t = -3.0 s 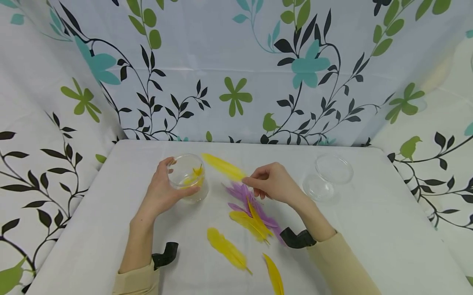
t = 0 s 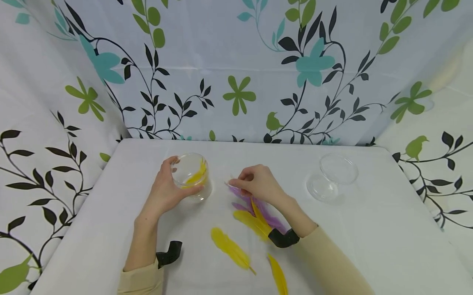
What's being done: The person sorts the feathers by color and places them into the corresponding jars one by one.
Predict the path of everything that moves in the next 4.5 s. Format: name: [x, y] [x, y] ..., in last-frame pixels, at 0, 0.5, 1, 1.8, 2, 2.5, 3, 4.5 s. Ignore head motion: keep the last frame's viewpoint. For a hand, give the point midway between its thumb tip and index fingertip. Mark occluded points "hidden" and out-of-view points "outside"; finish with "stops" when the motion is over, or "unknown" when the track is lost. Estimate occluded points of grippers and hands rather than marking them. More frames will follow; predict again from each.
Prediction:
yellow feather: [260, 216] [260, 216] [260, 216] [260, 216] [262, 217] [262, 212] [259, 207] [246, 181]
right hand: [230, 186] [257, 205] [266, 215] [271, 235] [271, 239] [272, 228] [274, 216] [263, 190]

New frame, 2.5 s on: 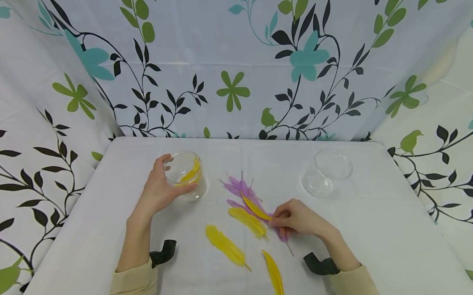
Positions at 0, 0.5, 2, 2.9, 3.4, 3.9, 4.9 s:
yellow feather: [256, 210] [254, 204] [239, 179] [208, 165] [193, 170] [190, 174] [191, 176]
right hand: [267, 225] [269, 213] [257, 188] [224, 171] [207, 173] [197, 177] [209, 184]

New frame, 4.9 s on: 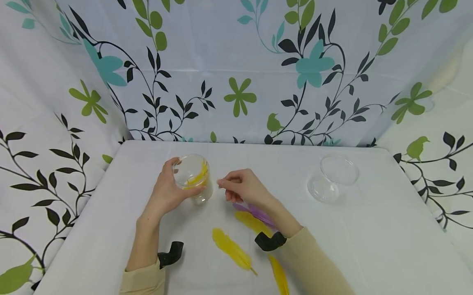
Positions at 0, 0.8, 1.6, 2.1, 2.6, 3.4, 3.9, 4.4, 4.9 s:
yellow feather: [253, 224] [253, 224] [253, 224] [253, 225] [251, 216] [230, 178] [207, 173] [197, 178] [197, 179]
right hand: [216, 186] [255, 210] [271, 237] [268, 245] [270, 229] [249, 195] [225, 185] [209, 179] [204, 180]

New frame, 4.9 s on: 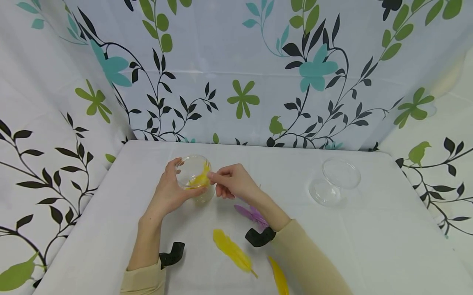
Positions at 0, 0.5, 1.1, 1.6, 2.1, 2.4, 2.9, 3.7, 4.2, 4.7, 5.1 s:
yellow feather: [279, 277] [279, 277] [279, 277] [279, 277] [279, 277] [281, 280] [277, 270] [252, 223] [237, 202] [217, 174] [211, 167]
right hand: [207, 181] [220, 192] [252, 222] [271, 247] [271, 261] [272, 262] [272, 249] [254, 205] [242, 182] [229, 157] [223, 152]

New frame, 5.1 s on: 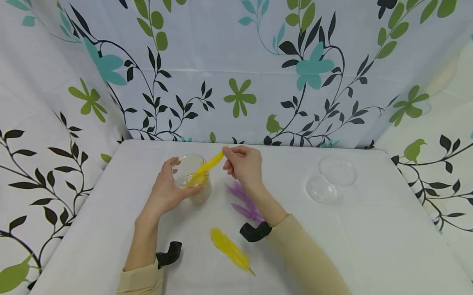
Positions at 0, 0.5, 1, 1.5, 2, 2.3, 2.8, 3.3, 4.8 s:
yellow feather: [208, 166] [197, 174] [193, 177] [196, 178] hidden hidden hidden hidden hidden
yellow feather: [231, 249] [231, 249] [231, 249] [231, 249] [231, 249] [231, 249] [231, 248] [231, 236] [216, 162]
right hand: [220, 151] [206, 162] [203, 172] [220, 194] [241, 227] [247, 248] [250, 277] [249, 263] [228, 176]

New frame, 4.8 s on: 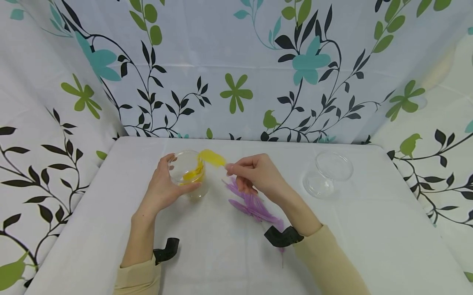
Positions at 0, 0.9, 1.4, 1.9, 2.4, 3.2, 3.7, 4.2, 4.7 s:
yellow feather: [212, 158] [186, 173] [188, 177] [190, 175] hidden hidden hidden hidden hidden
empty clear jar: [327, 175] [327, 175] [327, 175] [327, 175] [327, 175] [327, 175] [327, 175] [321, 176] [313, 177]
left hand: [182, 168] [182, 168] [182, 168] [183, 168] [183, 168] [183, 167] [183, 166] [185, 157] [230, 174]
right hand: [224, 172] [194, 179] [195, 179] [220, 174] [259, 177] [343, 166] [332, 170] [324, 172] [315, 173]

